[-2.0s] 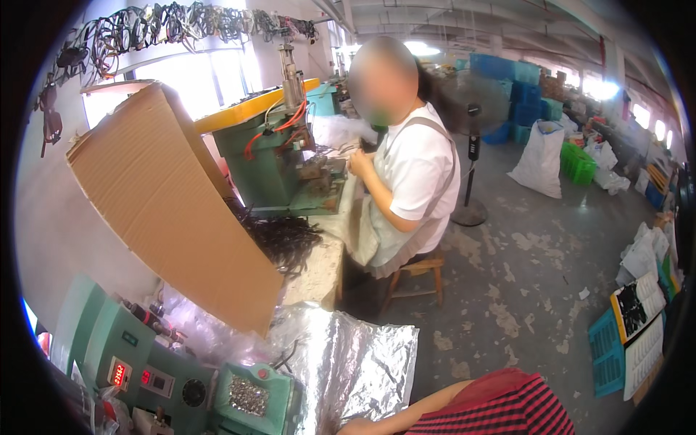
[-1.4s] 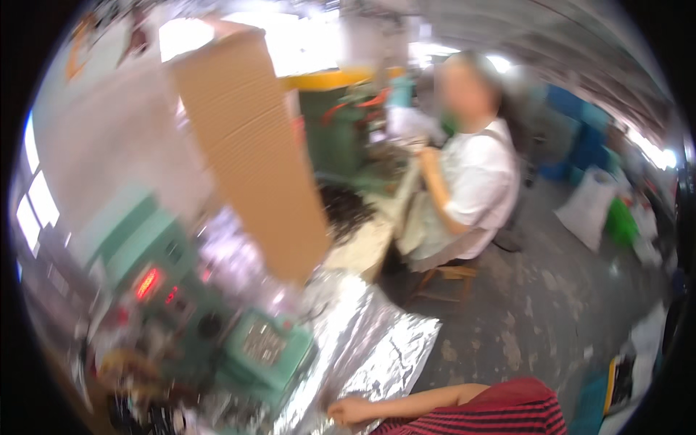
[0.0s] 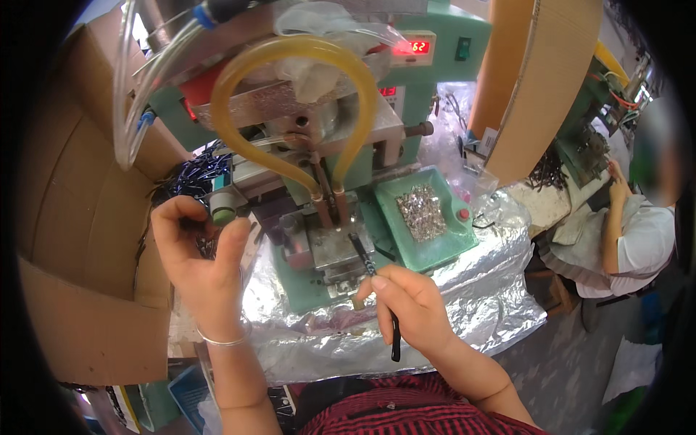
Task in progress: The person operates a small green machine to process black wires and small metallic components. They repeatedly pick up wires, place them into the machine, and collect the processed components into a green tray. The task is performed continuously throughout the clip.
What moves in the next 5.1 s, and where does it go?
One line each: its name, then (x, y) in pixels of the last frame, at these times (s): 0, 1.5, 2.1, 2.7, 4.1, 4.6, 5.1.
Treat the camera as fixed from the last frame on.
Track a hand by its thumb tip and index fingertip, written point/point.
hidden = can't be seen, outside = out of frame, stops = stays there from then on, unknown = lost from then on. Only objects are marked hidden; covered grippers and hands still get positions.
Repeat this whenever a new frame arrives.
black eyeglass temple arm: (381, 294) (294, 267) hidden hidden (340, 258) (355, 296) (351, 295)
left hand: (245, 221)/(197, 209) (197, 208)/(181, 210) (235, 271)/(229, 261) (248, 268)/(255, 268) (261, 267)/(266, 264) (336, 262)/(364, 257) (340, 243)/(360, 250)
right hand: (378, 282)/(362, 298) (306, 281)/(314, 289) (337, 281)/(316, 289) (338, 292)/(319, 291) (340, 289)/(320, 285) (468, 238)/(459, 227) (475, 211)/(475, 204)

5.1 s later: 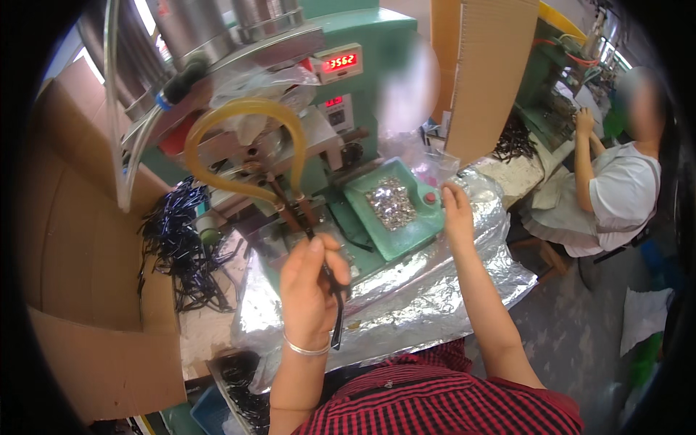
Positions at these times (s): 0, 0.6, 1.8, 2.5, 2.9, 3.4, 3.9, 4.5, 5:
black eyeglass temple arm: (333, 285) (319, 274) (316, 265) (318, 269) (315, 265) hidden hidden hidden hidden
left hand: (315, 240)/(334, 244) (310, 239)/(326, 240) (310, 240)/(326, 243) (310, 240)/(326, 243) (309, 240)/(324, 242) (318, 234)/(320, 258) (305, 230)/(317, 235) (311, 233)/(319, 245) (311, 234)/(321, 245)
right hand: (445, 191)/(445, 184) (429, 193)/(426, 190) stops

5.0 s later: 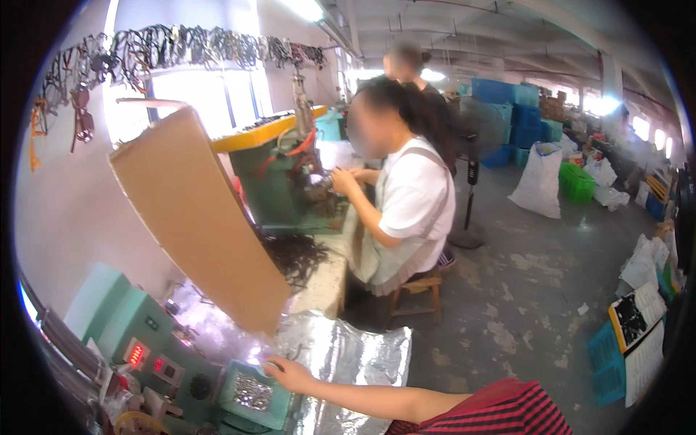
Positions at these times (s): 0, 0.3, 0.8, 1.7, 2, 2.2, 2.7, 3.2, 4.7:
right hand: (267, 366)/(265, 359) (266, 366)/(265, 360) (268, 368)/(266, 359) (275, 365)/(274, 366) (273, 359)/(274, 360) (276, 366)/(277, 372) (276, 357)/(278, 362) outside outside

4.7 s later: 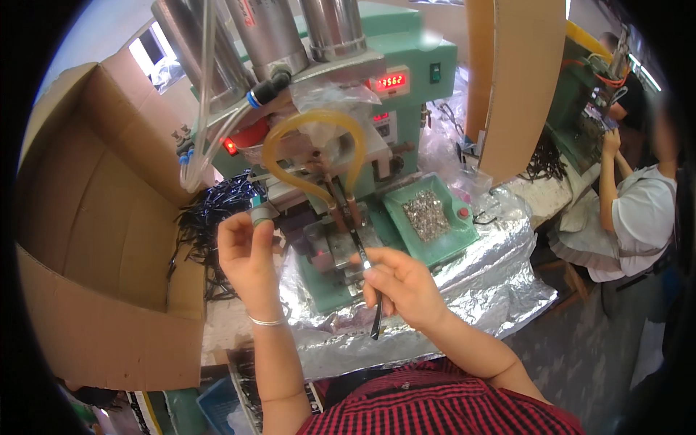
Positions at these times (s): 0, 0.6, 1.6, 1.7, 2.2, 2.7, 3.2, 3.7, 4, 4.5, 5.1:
black eyeglass temple arm: (372, 281) (370, 286) (344, 283) (351, 263) (357, 269) (362, 274) (368, 280) stops
left hand: (264, 219)/(254, 217) (248, 271)/(249, 255) (344, 246)/(360, 250) (350, 243)/(364, 244) (347, 243)/(362, 244) (348, 240)/(363, 242) (359, 242)/(374, 252) (361, 241)/(377, 246) (362, 241)/(377, 248) (362, 242)/(377, 248) (360, 243)/(377, 253)
right hand: (369, 272)/(356, 260) (379, 263)/(365, 257) (453, 208)/(453, 206) (457, 206)/(456, 204) (456, 208)/(455, 205) (458, 207)/(456, 205) (474, 212)/(467, 210) (473, 206)/(465, 212) (470, 209)/(465, 210) (469, 208)/(465, 208) (473, 209)/(474, 202)

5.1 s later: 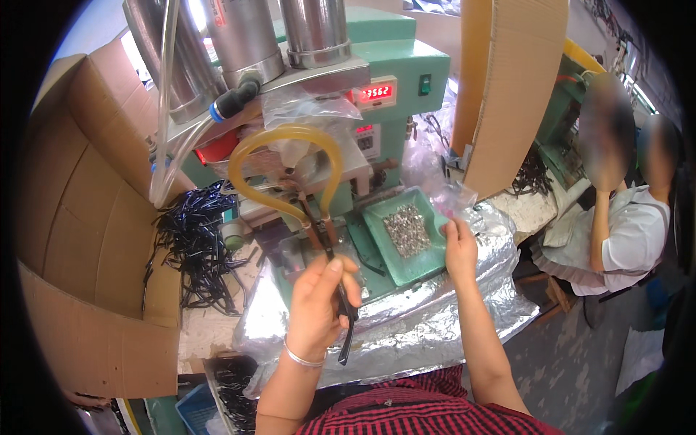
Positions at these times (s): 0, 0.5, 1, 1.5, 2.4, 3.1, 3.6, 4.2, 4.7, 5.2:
left hand: (336, 260)/(354, 272) (233, 254)/(212, 247) (243, 238)/(215, 233) (242, 279)/(235, 273) (335, 258)/(355, 264) (338, 259)/(352, 267) stops
right hand: (455, 225)/(457, 218) (343, 297)/(323, 299) (342, 292)/(325, 299) (353, 288)/(332, 296) (453, 225)/(448, 226) stops

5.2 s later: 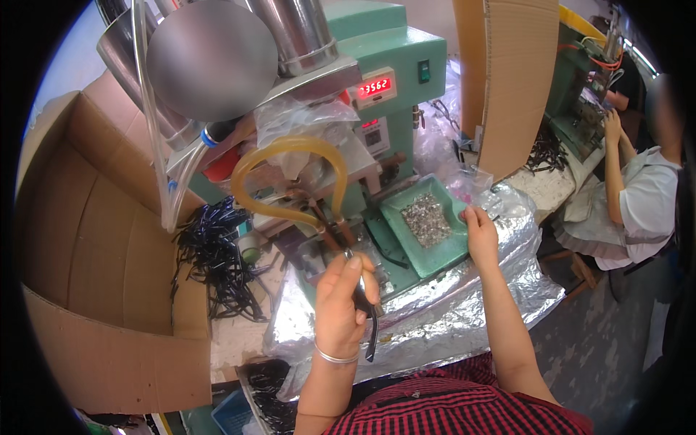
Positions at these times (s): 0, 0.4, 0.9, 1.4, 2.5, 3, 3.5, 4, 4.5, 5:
black eyeglass temple arm: (364, 297) (367, 294) (365, 297) (366, 297) (348, 291) (347, 286) (344, 285) (345, 285) (342, 300) (365, 300)
left hand: (353, 257)/(369, 266) (357, 259)/(369, 268) (354, 259)/(368, 267) (353, 258)/(370, 265) (255, 258)/(244, 248) (256, 256)/(249, 246) (242, 256)/(246, 245) (231, 254)/(230, 241) (225, 254)/(216, 240) (254, 254)/(234, 238)
right hand: (469, 210)/(464, 213) (470, 211)/(464, 213) (473, 206)/(465, 216) (425, 280)/(414, 278) (346, 298)/(334, 292) (344, 297)/(335, 294) (341, 296)/(334, 294) (342, 299)/(334, 294) (343, 305)/(331, 298) (361, 307)/(346, 297)

